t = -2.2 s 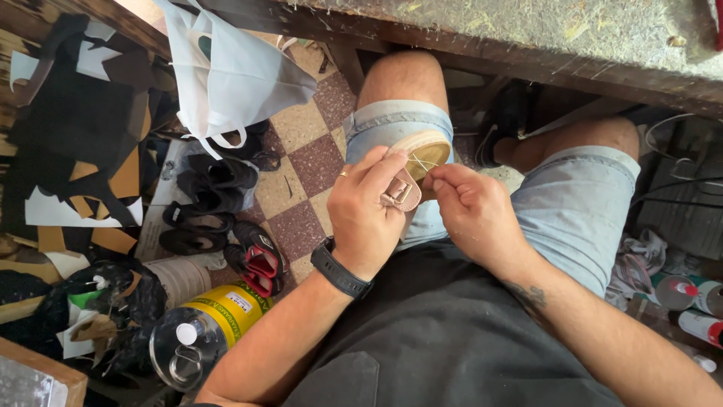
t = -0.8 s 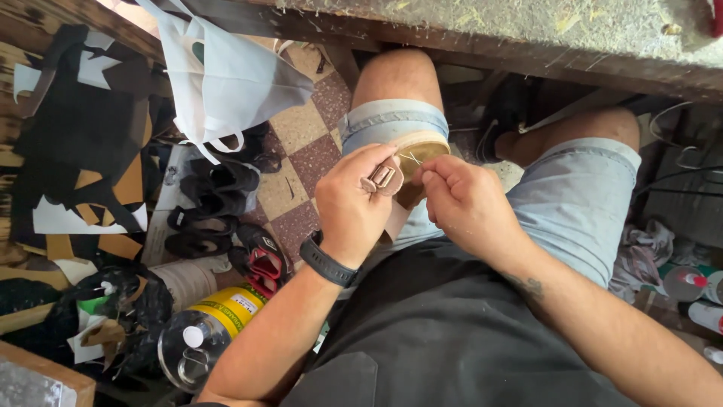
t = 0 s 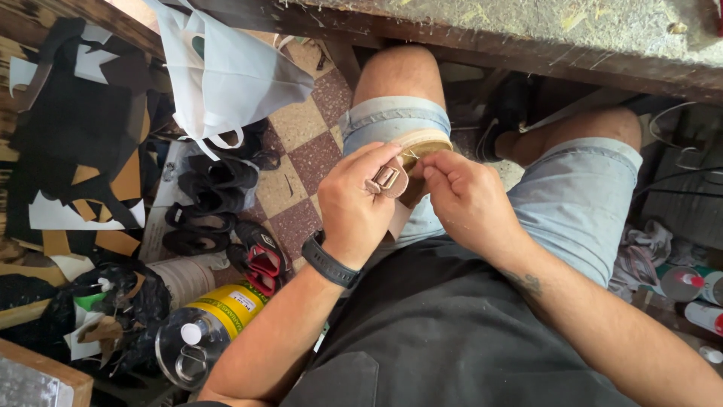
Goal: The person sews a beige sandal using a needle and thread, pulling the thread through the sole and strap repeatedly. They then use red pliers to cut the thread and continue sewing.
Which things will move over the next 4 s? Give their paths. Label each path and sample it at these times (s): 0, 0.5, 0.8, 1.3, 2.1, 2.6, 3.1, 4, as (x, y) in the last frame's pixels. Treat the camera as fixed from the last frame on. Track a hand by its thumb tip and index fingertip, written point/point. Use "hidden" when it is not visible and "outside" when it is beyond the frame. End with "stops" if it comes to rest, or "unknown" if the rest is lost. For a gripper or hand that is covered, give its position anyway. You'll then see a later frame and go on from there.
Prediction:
right hand: (427, 167)/(415, 166) (429, 165)/(412, 173) (425, 174)/(407, 178) (432, 179)/(416, 183) (432, 170)/(414, 176) (437, 189)/(420, 192) (439, 181)/(420, 186) (434, 179)/(420, 185)

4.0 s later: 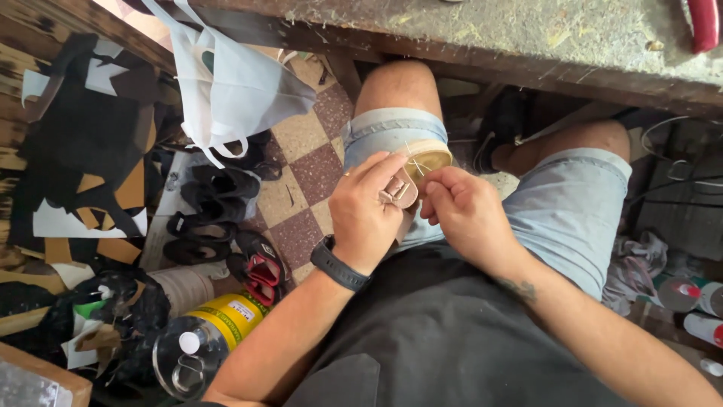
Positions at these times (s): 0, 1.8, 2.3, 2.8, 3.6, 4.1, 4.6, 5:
beige sandal: (411, 181) (393, 210) (402, 258) (400, 304) (399, 309) (421, 303) (436, 305) (436, 286)
needle with thread: (416, 165) hidden hidden (487, 269) (519, 290) (638, 241) (501, 288) (512, 205)
left hand: (395, 174)/(406, 156) (393, 192)/(402, 180) (422, 230)/(443, 227) (443, 265)/(420, 268) (437, 284)/(428, 275) (433, 297)/(456, 282) (456, 297)/(467, 279) (467, 249)/(480, 236)

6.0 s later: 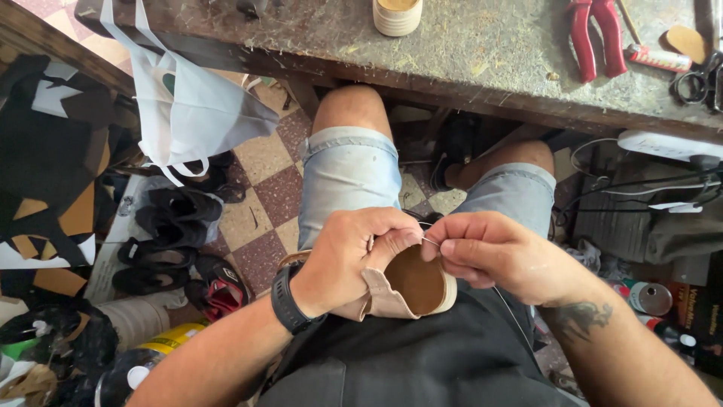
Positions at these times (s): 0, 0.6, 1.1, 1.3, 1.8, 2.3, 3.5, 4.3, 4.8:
beige sandal: (390, 285) (389, 292) (388, 294) (391, 295) (387, 310) (388, 310) (393, 317) (399, 319) (400, 321)
needle with thread: (430, 241) (425, 242) (425, 247) (437, 230) (448, 284) (442, 288) (453, 278) (451, 277) (460, 278)
left hand: (417, 227)/(425, 234) (422, 225)/(424, 241) (431, 232)/(427, 246) (424, 265)/(438, 226) (410, 289)/(417, 280) (415, 286)/(423, 278) (422, 278)/(424, 277) (430, 276)/(426, 274) (437, 281)/(423, 281)
right hand: (443, 248)/(431, 265) (436, 248)/(421, 267) (439, 257)/(424, 271) (461, 251)/(440, 246) (494, 282)/(469, 273) (489, 275)/(461, 271) (496, 263)/(466, 265) (473, 272)/(456, 270) (515, 257)/(481, 265)

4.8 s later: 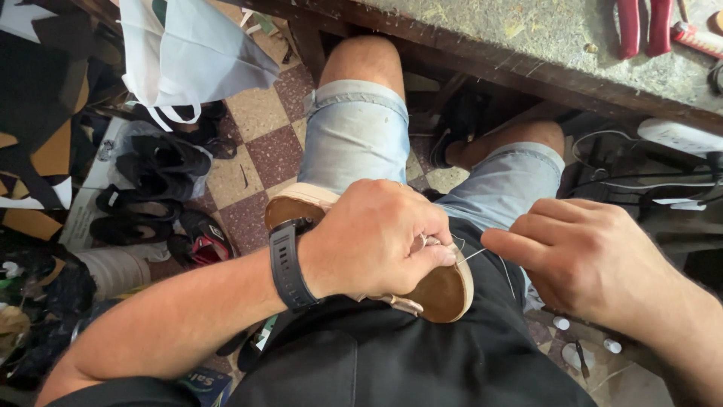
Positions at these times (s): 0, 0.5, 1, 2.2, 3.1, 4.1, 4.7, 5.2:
beige sandal: (409, 294) (411, 295) (413, 296) (400, 291) (411, 248) (419, 196) (350, 101) (375, 125)
needle with thread: (472, 254) (465, 260) (465, 259) hidden hidden (438, 230) hidden hidden
left hand: (453, 255)/(436, 254) (448, 256)/(433, 256) (453, 256)/(436, 252) (425, 245)/(438, 241) (420, 296)/(434, 199) (418, 179)/(426, 167) (327, 73)/(313, 65) (341, 89)/(330, 37)
right hand: (533, 238)/(497, 243) (518, 247)/(477, 246) (507, 240)/(491, 238) (451, 287)/(427, 271) (452, 246)/(437, 241) (461, 283)/(434, 265) (574, 280)/(571, 283) (574, 190)/(567, 166)

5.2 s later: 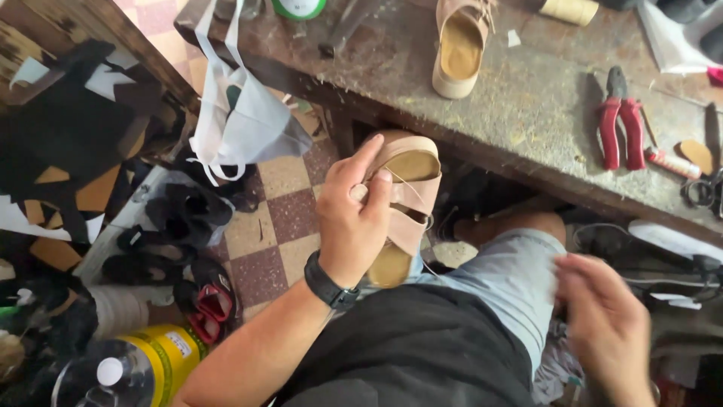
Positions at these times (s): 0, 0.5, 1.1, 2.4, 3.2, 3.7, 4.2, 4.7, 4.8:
beige sandal: (404, 207) (417, 217) (425, 222) (433, 223) (436, 221) (437, 219) (436, 220) (440, 223) (442, 223)
needle with thread: hidden (433, 217) (433, 224) (443, 223) (445, 227) (440, 233) (445, 226) stops
left hand: (381, 177)/(377, 140) (405, 207)/(403, 180) (418, 211)/(414, 193) (428, 215)/(425, 210) (428, 220)/(428, 223) (430, 223)/(430, 225) (426, 211)/(425, 204) (427, 216)/(429, 216) (428, 217)/(430, 218)
right hand: (571, 278)/(564, 256) (440, 232)/(429, 230) (449, 242)/(435, 239) (458, 237)/(446, 231) (454, 230)/(442, 233) (455, 225)/(443, 229) (456, 241)/(441, 246) (459, 234)/(442, 238) (459, 234)/(442, 238)

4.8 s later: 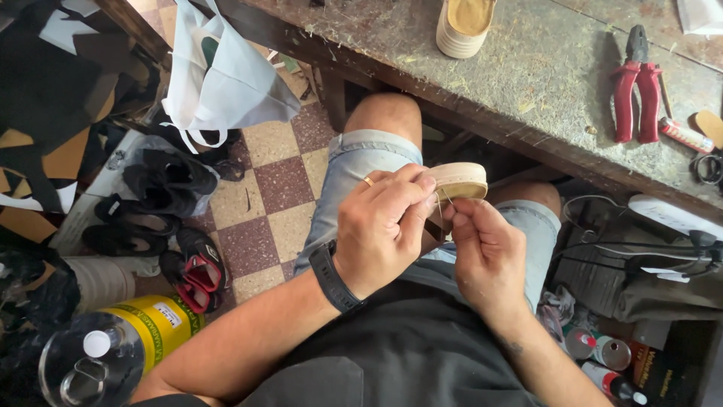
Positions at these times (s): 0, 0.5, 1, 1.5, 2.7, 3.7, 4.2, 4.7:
beige sandal: (446, 198) (449, 196) (444, 193) (444, 196) (453, 195) (448, 201) (450, 202) (420, 203)
left hand: (431, 191)/(433, 192) (434, 195)/(436, 197) (431, 186)/(431, 186) (431, 186)/(433, 182) (438, 190)/(439, 187) (441, 200)/(431, 178) (437, 196)/(440, 184) (406, 172)/(408, 160)
right hand: (462, 208)/(443, 213) (457, 207)/(440, 213) (456, 216)/(438, 218) (457, 216)/(436, 223) (455, 213)/(437, 218) (464, 222)/(447, 224) (465, 222)/(446, 224) (466, 240)/(449, 235)

